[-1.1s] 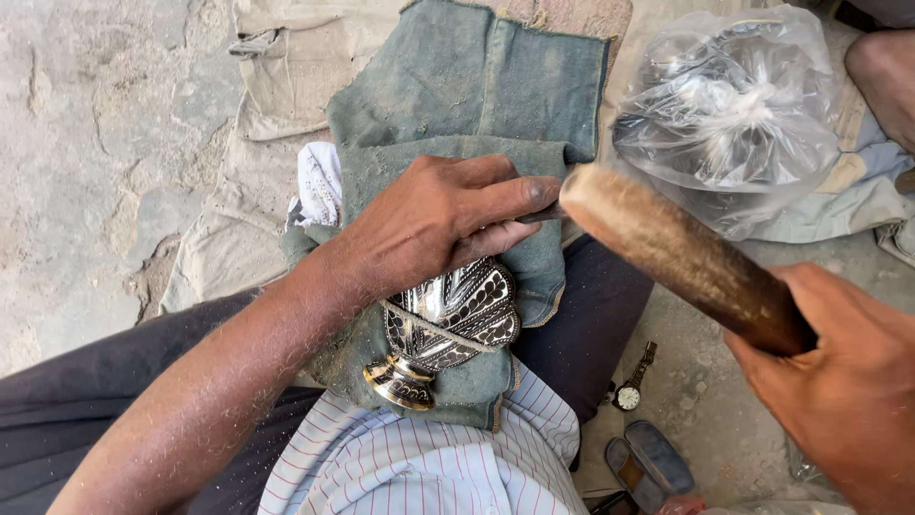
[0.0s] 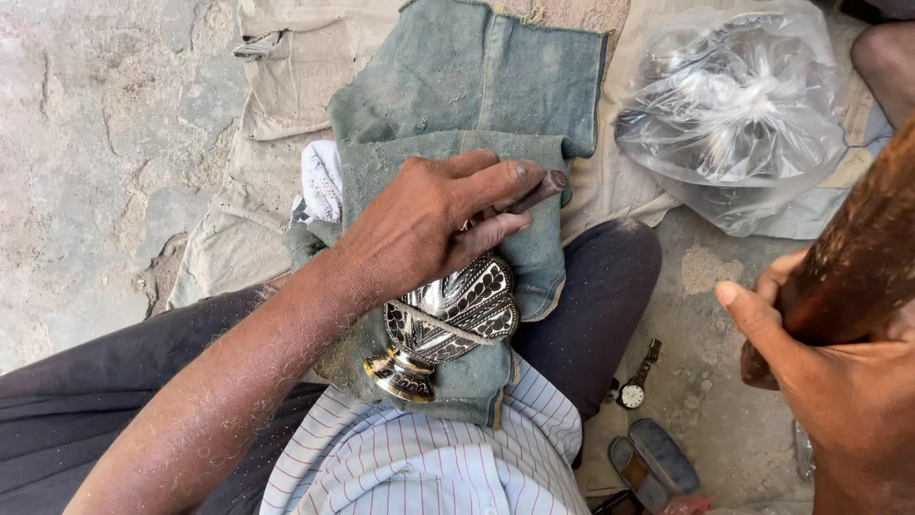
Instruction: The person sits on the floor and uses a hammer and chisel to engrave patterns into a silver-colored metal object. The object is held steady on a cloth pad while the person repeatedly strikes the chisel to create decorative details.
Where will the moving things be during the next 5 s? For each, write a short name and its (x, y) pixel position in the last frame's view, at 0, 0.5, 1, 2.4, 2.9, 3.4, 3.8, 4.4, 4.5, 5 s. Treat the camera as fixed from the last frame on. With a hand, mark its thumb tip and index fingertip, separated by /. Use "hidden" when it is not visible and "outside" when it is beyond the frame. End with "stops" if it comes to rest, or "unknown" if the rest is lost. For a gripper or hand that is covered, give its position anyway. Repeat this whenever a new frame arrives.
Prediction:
wooden mallet stick: (846, 265) (832, 319) (751, 214) (726, 147) (599, 172) (627, 158) (791, 237) (767, 224) (687, 258) (691, 226)
metal chisel: (526, 197) (526, 194) (540, 211) (533, 212) (523, 208) (528, 207) (522, 199) (533, 222) stops
left hand: (528, 228)/(542, 174) (530, 231)/(544, 184) (528, 239)/(550, 192) (525, 240)/(547, 192) (524, 232)/(546, 186) (522, 235)/(541, 185) (520, 237)/(539, 190) (521, 248)/(558, 198) stops
right hand: (745, 290)/(772, 302) (757, 286)/(791, 277) (700, 290)/(719, 260) (665, 235)/(690, 198) (666, 245)/(673, 199) (664, 234)/(681, 195) (671, 249)/(716, 207) (708, 311)/(724, 278) (705, 315)/(715, 283) (694, 284)/(709, 263)

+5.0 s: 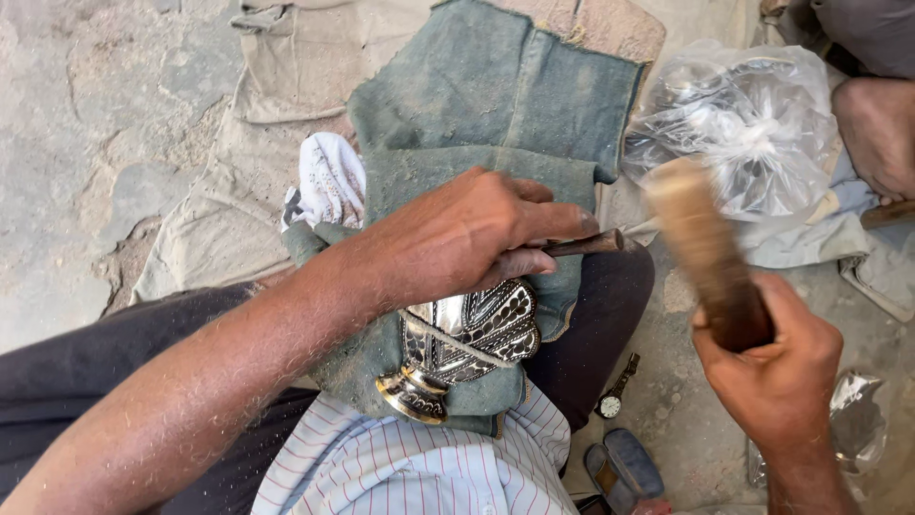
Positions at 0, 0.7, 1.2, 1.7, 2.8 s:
wooden mallet stick: (708, 257) (804, 224) (803, 263) (847, 294) (682, 273)
metal chisel: (575, 248) (571, 248) (566, 248) (558, 243) (534, 253)
left hand: (565, 276)/(599, 225) (551, 273)/(592, 221) (547, 273)/(586, 219) (541, 271)/(569, 219) (537, 280)/(563, 239)
right hand: (704, 313)/(723, 295) (680, 288)/(702, 269) (687, 290)/(709, 252) (739, 322)/(759, 302) (718, 347)/(736, 313)

